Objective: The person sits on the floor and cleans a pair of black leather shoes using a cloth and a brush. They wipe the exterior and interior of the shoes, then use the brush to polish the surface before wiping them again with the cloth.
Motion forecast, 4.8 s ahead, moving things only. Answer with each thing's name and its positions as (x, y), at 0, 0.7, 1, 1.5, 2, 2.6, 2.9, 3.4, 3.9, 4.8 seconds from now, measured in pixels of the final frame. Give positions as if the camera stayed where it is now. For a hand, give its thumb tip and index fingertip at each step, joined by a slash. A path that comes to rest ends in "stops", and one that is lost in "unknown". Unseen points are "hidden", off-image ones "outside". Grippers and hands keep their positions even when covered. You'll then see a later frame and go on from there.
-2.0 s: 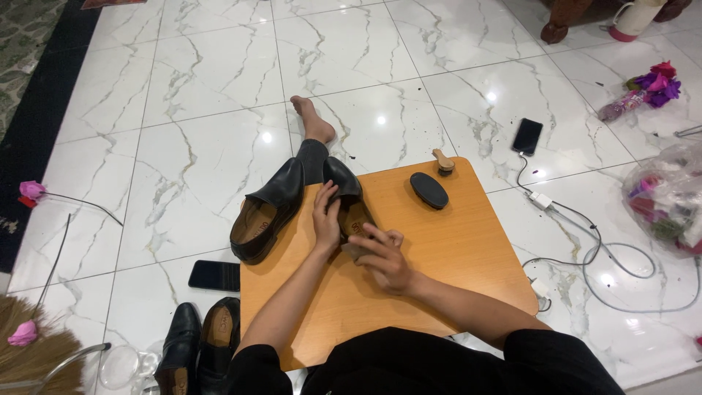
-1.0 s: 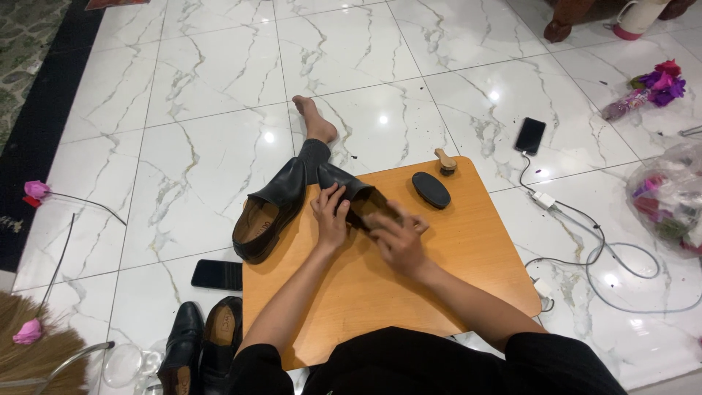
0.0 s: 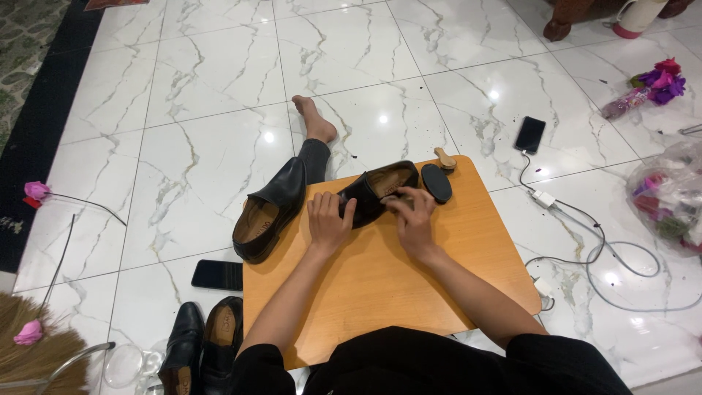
black leather loafer: (373, 192) (374, 192) (374, 191) (376, 189) (375, 189) (377, 187) (376, 192) (363, 202) (365, 203) (359, 200)
brown cloth: (395, 201) (415, 191) (405, 191) (368, 212) (412, 184) (371, 212) (407, 190) (339, 266) (357, 228) (350, 232)
left hand: (358, 201)/(343, 206) (360, 204)/(341, 191) (360, 203)/(341, 191) (356, 203)/(341, 189) (361, 200)/(343, 189) (362, 200)/(343, 188) (364, 201)/(344, 194) (356, 205)/(341, 218) (346, 203)/(350, 183) (343, 202)/(343, 181)
right hand: (402, 205)/(388, 204) (428, 187)/(427, 185) (404, 196)/(409, 191) (368, 235)/(367, 216) (395, 198)/(413, 182) (370, 227)/(373, 213) (400, 197)/(407, 195) (348, 279)/(343, 272) (354, 253)/(349, 244) (356, 241)/(346, 226)

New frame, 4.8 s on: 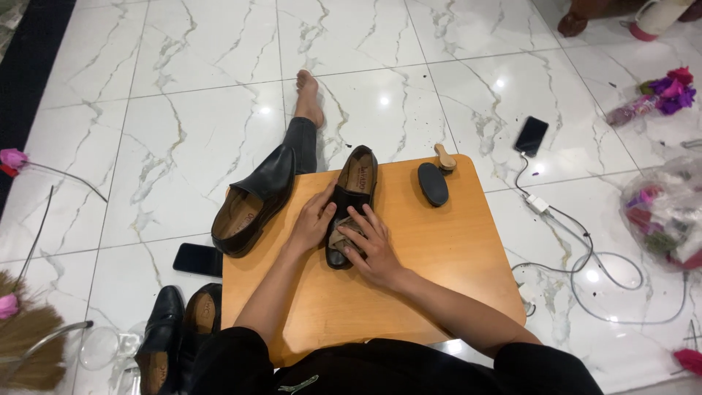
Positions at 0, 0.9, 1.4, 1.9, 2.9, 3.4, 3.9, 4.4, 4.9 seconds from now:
brown cloth: (340, 235) (343, 232) (343, 232) (343, 226) (360, 225) (358, 229) (356, 227) (333, 243) (340, 222)
left hand: (335, 203)/(336, 180) (338, 205)/(331, 178) (236, 290)/(205, 292) (244, 277)/(242, 285) (253, 274)/(251, 287) (244, 277)/(244, 291) (253, 282)/(254, 282) (225, 297)/(244, 281) (223, 296)/(247, 276)
right hand: (346, 245)/(337, 228) (347, 248)/(338, 226) (348, 248)/(338, 224) (349, 242)/(339, 219) (371, 239)/(357, 218) (370, 245)/(356, 222) (364, 225)/(350, 220) (348, 247)/(330, 244) (349, 281)/(332, 266)

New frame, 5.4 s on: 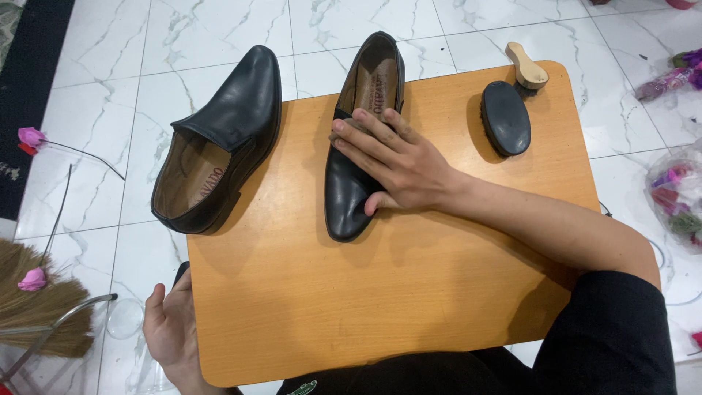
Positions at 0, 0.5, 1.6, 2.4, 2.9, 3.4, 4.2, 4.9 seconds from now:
black leather loafer: (363, 135) (367, 135) (365, 137) (362, 137) (363, 137) (366, 135) (355, 132) (371, 116)
brown cloth: (342, 129) hidden (391, 131) (347, 122) (367, 183) hidden hidden hidden
left hand: (161, 288)/(201, 256) (165, 287)/(205, 259) (165, 286)/(203, 255) (163, 288)/(202, 257) (162, 287)/(202, 256) (163, 287)/(202, 256) (220, 287)/(211, 250) (209, 293)/(204, 250)
right hand: (362, 217)/(334, 140) (372, 275)/(323, 218) (362, 225)/(335, 148) (357, 214)/(333, 137) (365, 265)/(320, 204) (361, 273)/(319, 211) (334, 227)/(309, 219) (338, 220)/(315, 215)

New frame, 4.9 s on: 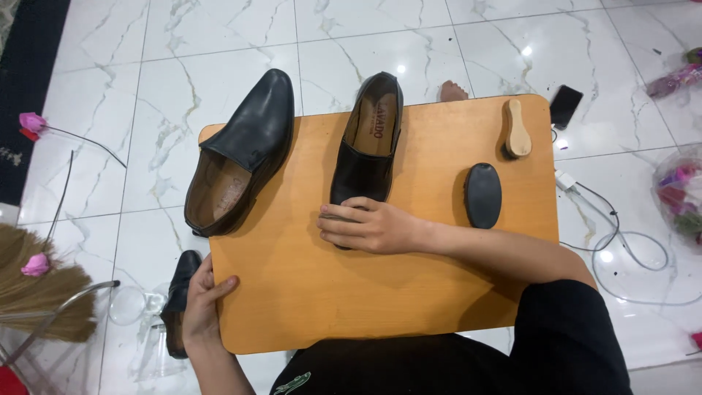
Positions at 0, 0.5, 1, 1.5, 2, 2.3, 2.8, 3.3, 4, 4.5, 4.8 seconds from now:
black leather loafer: (367, 154) (359, 153) (348, 157) (345, 159) (346, 161) (342, 161) (350, 154) (371, 163) (375, 169) (364, 180) (361, 185)
black leather loafer: (240, 155) (240, 155) (240, 155) (240, 155) (240, 155) (243, 163) (284, 163) (285, 174) (290, 190) (321, 186) (314, 184)
brown cloth: hidden hidden hidden hidden hidden hidden hidden hidden (396, 227) (389, 191) (391, 212)
small wooden lap table: (382, 222) (381, 225) (370, 229) (368, 232) (373, 228) stops
left hand: (235, 282)/(229, 246) (234, 282)/(230, 251) (226, 280)/(224, 249) (229, 270)/(224, 250) (220, 220)/(177, 198) (267, 173)/(233, 153) (306, 176)/(295, 160) (293, 168)/(270, 154) (288, 179)/(298, 171) (346, 164)/(336, 152) (371, 177)/(355, 164)
right hand: (338, 233)/(321, 230) (337, 230)/(318, 227) (326, 231)/(310, 227) (332, 233)/(314, 181) (323, 251)/(309, 212) (314, 242)/(309, 196) (327, 235)/(322, 200) (338, 206)/(360, 208) (381, 169)/(386, 147) (371, 180)/(376, 152) (389, 192)/(391, 160)

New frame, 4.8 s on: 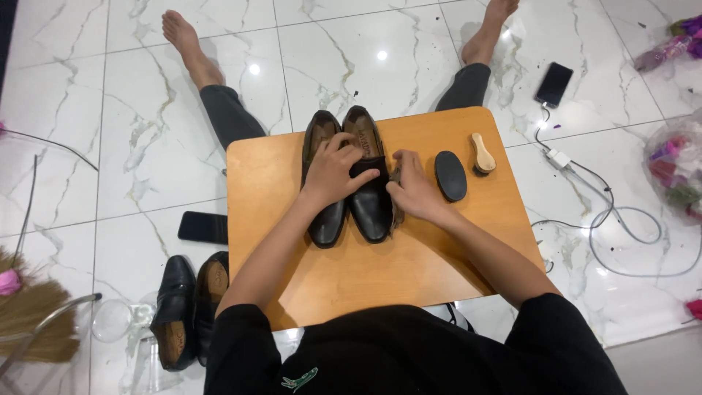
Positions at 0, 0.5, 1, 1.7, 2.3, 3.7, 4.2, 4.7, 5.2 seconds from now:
black leather loafer: (367, 179) (366, 189) (359, 190) (358, 189) (357, 187) (356, 193) (358, 183) (356, 182) (359, 171)
black leather loafer: (324, 180) (300, 178) stops
brown cloth: (396, 203) (402, 159) (387, 141) (389, 147) (388, 198) hidden (375, 223) (342, 195) (378, 197)
left hand: (378, 171)/(361, 159) (361, 186)/(361, 183) (370, 182)/(345, 182) (368, 178)/(345, 180) (370, 174)/(346, 178) (334, 142)/(350, 139) (324, 136)/(355, 157) (324, 135)/(353, 159) (332, 136)/(358, 151)
right hand: (393, 184)/(394, 154) (406, 141)/(428, 141) (382, 123)/(375, 117) (381, 125)/(371, 118) (380, 175)/(372, 168) (341, 178)/(332, 170) (338, 255)/(323, 251) (347, 195)/(336, 184) (354, 221)/(340, 220)

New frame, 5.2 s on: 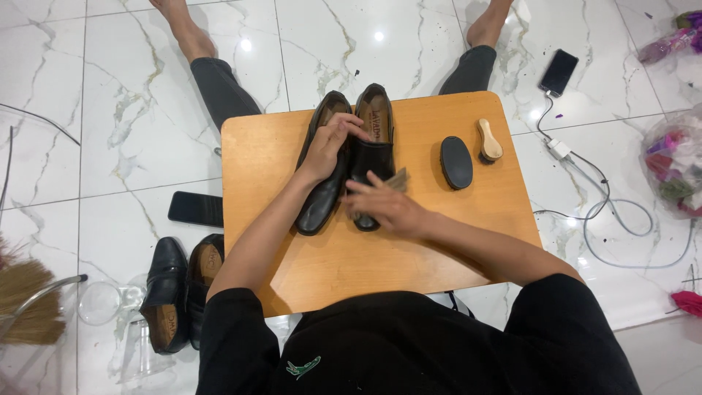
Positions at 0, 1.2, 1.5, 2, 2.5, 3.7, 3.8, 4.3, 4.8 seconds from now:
black leather loafer: (371, 157) (376, 191) (360, 200) (365, 184) (374, 193) (354, 175) (352, 170) (379, 158) (376, 170)
brown cloth: (389, 184) (439, 141) (438, 137) (434, 111) (462, 119) (401, 181) (392, 181) (422, 178) (408, 156)
left hand: (344, 120)/(369, 135) (371, 163)/(352, 170) (365, 164)/(347, 169) (354, 162)/(334, 167) (355, 189)/(335, 191) (312, 140)/(327, 172) (304, 139)/(321, 176) (327, 153)/(354, 192) (333, 156)/(383, 190)
right hand: (364, 209)/(350, 208) (451, 111)/(430, 112) (386, 160)/(379, 155) (422, 127)/(406, 125) (466, 128)/(448, 134) (393, 205)/(391, 157) (402, 194)/(393, 159) (377, 219)/(367, 215) (390, 195)/(380, 190)

